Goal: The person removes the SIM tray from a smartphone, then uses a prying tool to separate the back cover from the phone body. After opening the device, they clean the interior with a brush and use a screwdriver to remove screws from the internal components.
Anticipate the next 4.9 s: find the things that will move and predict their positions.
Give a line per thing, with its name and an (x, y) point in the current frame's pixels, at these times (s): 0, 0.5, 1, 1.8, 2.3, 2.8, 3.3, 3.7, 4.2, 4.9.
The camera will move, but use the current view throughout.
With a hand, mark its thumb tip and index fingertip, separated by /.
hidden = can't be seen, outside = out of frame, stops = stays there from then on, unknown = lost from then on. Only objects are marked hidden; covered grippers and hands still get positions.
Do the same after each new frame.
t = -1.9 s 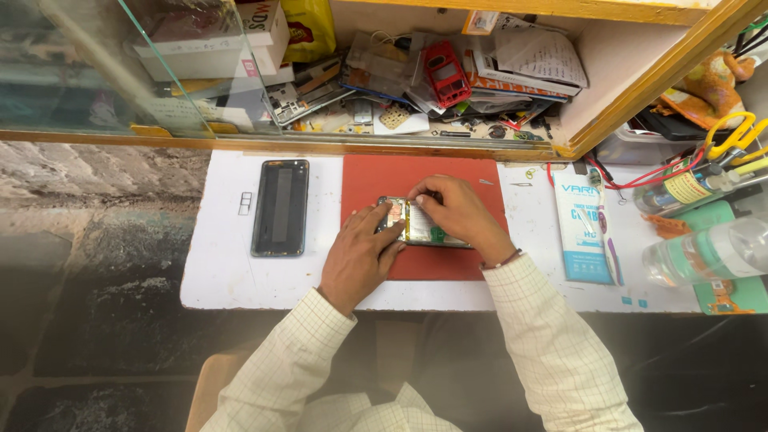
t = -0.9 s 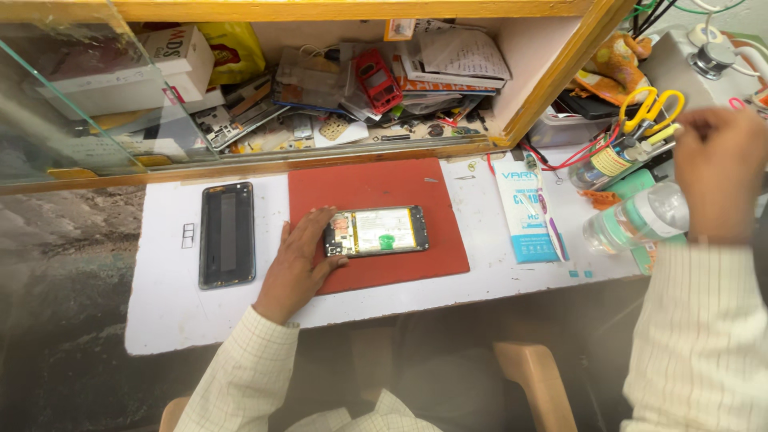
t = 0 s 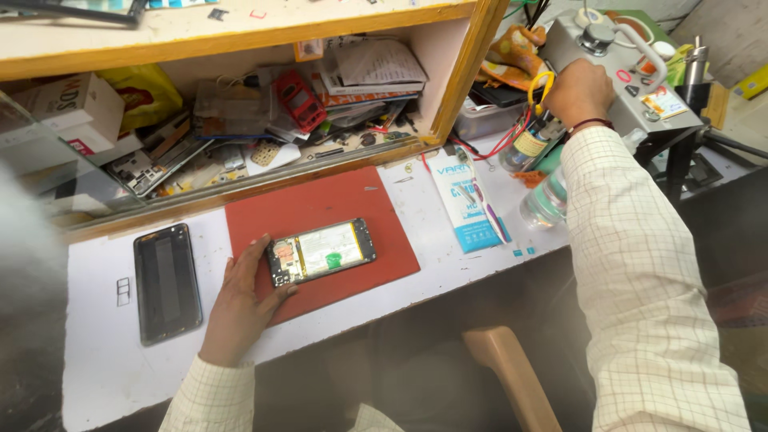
grey precision screwdriver: hidden (585, 77) (457, 170) (448, 229) (442, 262) (432, 250) (411, 247) (329, 275) (321, 278) hidden
opened smartphone body: (322, 252) (322, 252) (316, 257) (300, 267) (300, 267) (300, 267) (303, 273) stops
red work mat: (322, 244) (322, 244) (322, 244) (322, 244) (322, 257) stops
left hand: (296, 289)/(264, 236) (298, 289)/(266, 238) (301, 293)/(273, 242) (273, 289)/(249, 251) (217, 305)/(242, 273) (285, 332)/(249, 266) (290, 311)/(255, 250) stops
right hand: (545, 100)/(566, 87) (615, 50)/(624, 37) (482, 154)/(484, 140) (431, 229)/(434, 220) (414, 268)/(419, 257) (440, 233)/(425, 247) (402, 242)/(405, 227) (327, 271)/(327, 241) (314, 280)/(313, 252) (272, 286)/(286, 275)

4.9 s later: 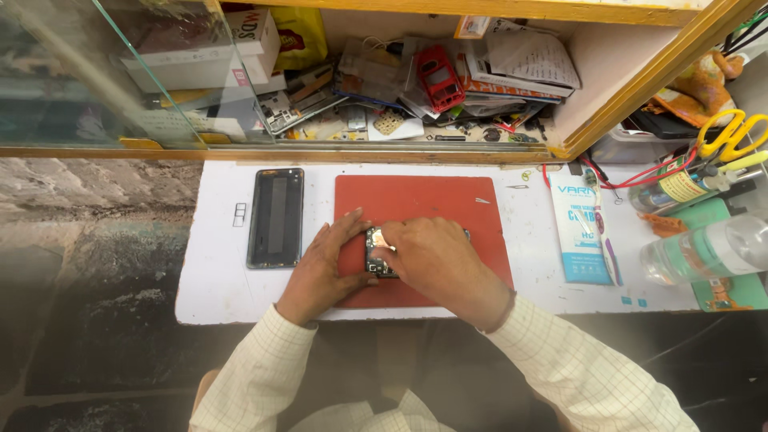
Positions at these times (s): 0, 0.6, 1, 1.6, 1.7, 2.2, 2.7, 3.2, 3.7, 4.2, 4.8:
grey precision screwdriver: hidden hidden hidden (409, 249) (411, 253) (393, 259) (401, 257) (404, 251) (428, 247) (431, 254) (435, 253)
right hand: (378, 252)/(392, 245) (391, 250)/(398, 241) (390, 272)/(384, 243) (390, 264)/(405, 233) (394, 270)/(413, 240) (397, 276)/(396, 244) (400, 269)/(402, 241) (395, 268)/(411, 233) (422, 262)/(449, 226) (421, 268)/(454, 233) (427, 265)/(463, 231)

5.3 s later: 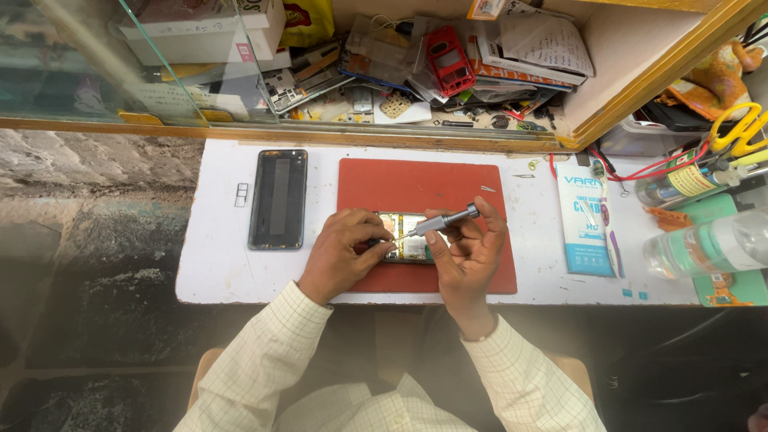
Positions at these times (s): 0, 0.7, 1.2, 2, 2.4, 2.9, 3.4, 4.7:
grey precision screwdriver: (440, 222) (467, 217) (454, 221) (425, 224) (420, 225) (401, 216) (429, 217) (423, 235)
left hand: (392, 247)/(387, 237) (359, 193)/(354, 184) (349, 226)/(342, 210) (307, 223)/(264, 191) (381, 278)/(362, 213) (381, 266)/(366, 202) (386, 267)/(370, 203) (387, 269)/(369, 195)
right hand: (430, 236)/(474, 200) (456, 229)/(501, 196) (445, 233)/(485, 199) (418, 238)/(445, 204) (414, 240)/(438, 203) (389, 233)/(396, 187) (419, 229)/(440, 189) (418, 244)/(442, 216)

